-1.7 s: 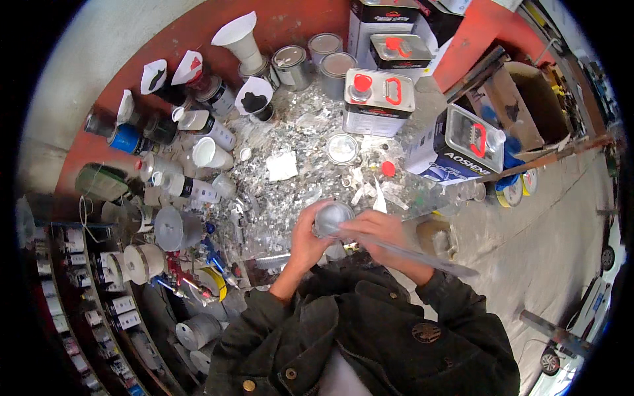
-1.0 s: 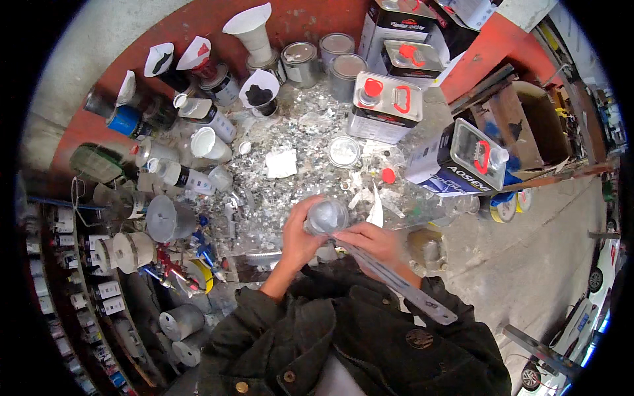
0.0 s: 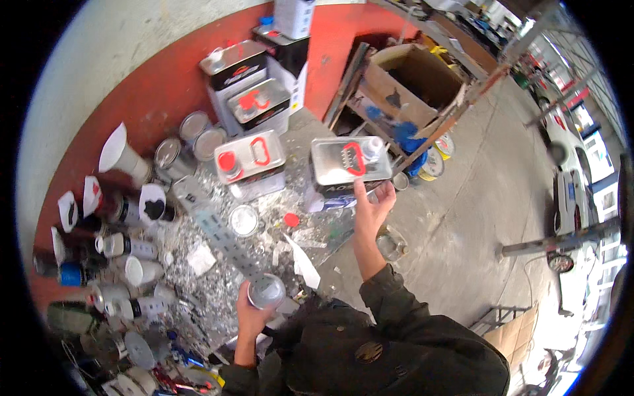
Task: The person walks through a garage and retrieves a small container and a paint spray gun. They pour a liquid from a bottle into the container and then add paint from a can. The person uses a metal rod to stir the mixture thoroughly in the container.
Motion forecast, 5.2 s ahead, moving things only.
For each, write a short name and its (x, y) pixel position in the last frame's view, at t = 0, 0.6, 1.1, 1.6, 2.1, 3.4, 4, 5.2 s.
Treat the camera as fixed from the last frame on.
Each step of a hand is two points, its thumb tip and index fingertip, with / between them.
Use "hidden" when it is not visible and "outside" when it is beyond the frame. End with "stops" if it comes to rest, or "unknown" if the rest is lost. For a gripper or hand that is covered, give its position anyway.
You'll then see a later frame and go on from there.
clear plastic mixing cup: (266, 291) (254, 290) (238, 291) (241, 288) (254, 282) (259, 286) (256, 285) (259, 301)
perforated metal stirring stick: (218, 234) (197, 235) (173, 246) (176, 243) (200, 220) (220, 207) (209, 211) (220, 220)
Aosen thinner can with red handle and open spout: (348, 170) (347, 167) (349, 170) (350, 163) (328, 242) (291, 283) (296, 274) (316, 190)
left hand: (280, 302)/(261, 278) (270, 300)/(247, 277) (258, 298)/(225, 278) (258, 296)/(226, 282) (270, 291)/(236, 273) (273, 295)/(242, 277) (270, 294)/(240, 276) (269, 314)/(244, 289)
right hand: (355, 185)/(380, 183) (367, 149)/(360, 129) (340, 212)/(378, 194) (353, 186)/(393, 150) (372, 265)/(370, 196) (359, 286)/(313, 242) (360, 282)/(329, 221) (280, 265)/(271, 228)

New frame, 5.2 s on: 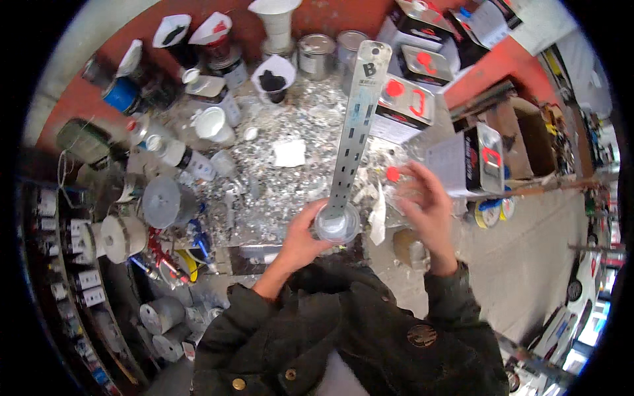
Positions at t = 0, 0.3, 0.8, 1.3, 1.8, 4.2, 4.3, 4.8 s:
clear plastic mixing cup: (337, 224) (342, 227) (331, 215) (328, 211) (328, 208) (357, 187) (357, 185) (309, 150)
perforated metal stirring stick: (356, 129) (401, 148) (410, 239) (407, 252) (405, 257) (426, 172) (428, 172) (422, 227)
paint spray gun with gray cup: (228, 182) (228, 182) (228, 182) (228, 182) (228, 182) (232, 189) (237, 192) (295, 210)
left hand: (337, 242)/(331, 204) (342, 246)/(340, 209) (334, 234)/(326, 197) (334, 226)/(323, 192) (333, 224)/(321, 190) (243, 215)/(233, 213) (244, 217)/(234, 215) (284, 230)/(274, 223)
right hand: (402, 201)/(415, 166) (361, 207)/(362, 192) (353, 231)/(349, 219) (360, 234)/(348, 222) (356, 237)/(349, 226) (377, 189)/(375, 176) (377, 187)/(375, 174) (347, 177)/(344, 155)

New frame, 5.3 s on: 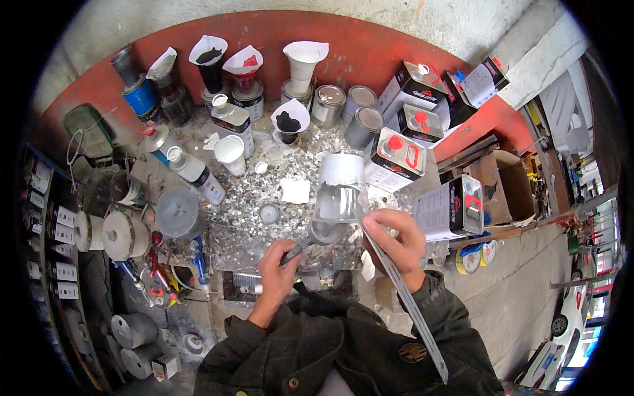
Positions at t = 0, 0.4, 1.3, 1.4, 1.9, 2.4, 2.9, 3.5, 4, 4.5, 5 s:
clear plastic mixing cup: (340, 188) (358, 186) (363, 197) (367, 198) (372, 214) stops
perforated metal stirring stick: (404, 292) (410, 289) (442, 181) (438, 177) (399, 158) (399, 164) stops
paint spray gun with gray cup: (312, 238) (318, 234) (339, 240) (335, 242) (275, 253) (262, 262) (235, 272) (241, 272) (242, 265) (245, 268) (248, 272)
small metal spray gun nozzle cap: hidden hidden hidden hidden hidden (350, 220) (294, 243) (275, 259) (275, 263) (271, 265) (270, 267)
left hand: (299, 256)/(292, 248) (305, 250)/(298, 242) (312, 262)/(306, 253) (311, 265)/(304, 255) (274, 277)/(263, 271) (264, 285)/(255, 279) (245, 293)/(232, 281) (253, 293)/(237, 277) (256, 291)/(241, 277) (254, 293)/(238, 278) (255, 296)/(241, 284)
right hand: (366, 236)/(363, 220) (378, 236)/(378, 226) (392, 198)/(388, 192) (390, 198)/(389, 198) (377, 203)/(381, 204) (355, 226)/(356, 215) (304, 249)/(299, 240) (280, 266)/(274, 266) (284, 264)/(275, 262) (277, 257)/(272, 265) (270, 263)/(269, 274)

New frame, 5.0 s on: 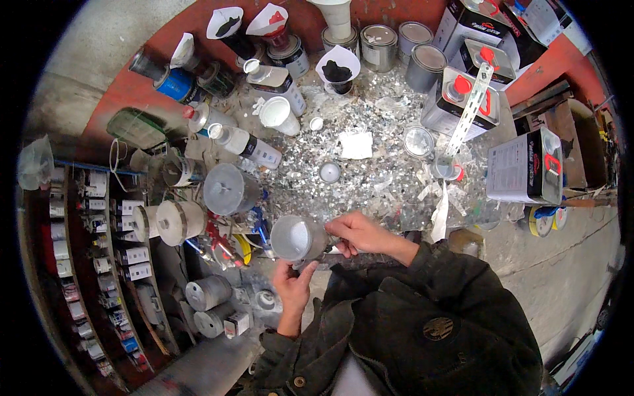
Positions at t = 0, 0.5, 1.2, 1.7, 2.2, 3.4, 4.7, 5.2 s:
paint spray gun with gray cup: (302, 244) (296, 248) (289, 241) (291, 240) (283, 230) (303, 240) outside outside
round gray spray gun cup lid: (330, 172) (330, 172) (330, 172) (330, 172) (330, 172) hidden outside outside
small metal spray gun nozzle cap: (328, 235) (323, 241) (317, 237) (313, 232) (309, 226) hidden hidden hidden
left hand: (313, 264)/(300, 252) (310, 268)/(296, 257) (299, 262)/(286, 249) (295, 258)/(284, 245) (295, 254)/(283, 242) (291, 261)/(284, 252) outside outside
right hand: (328, 231)/(328, 241) (320, 238)/(328, 249) (319, 231)/(324, 240) (310, 231)/(313, 245) (313, 228)/(319, 232) (344, 179)/(349, 157) outside outside

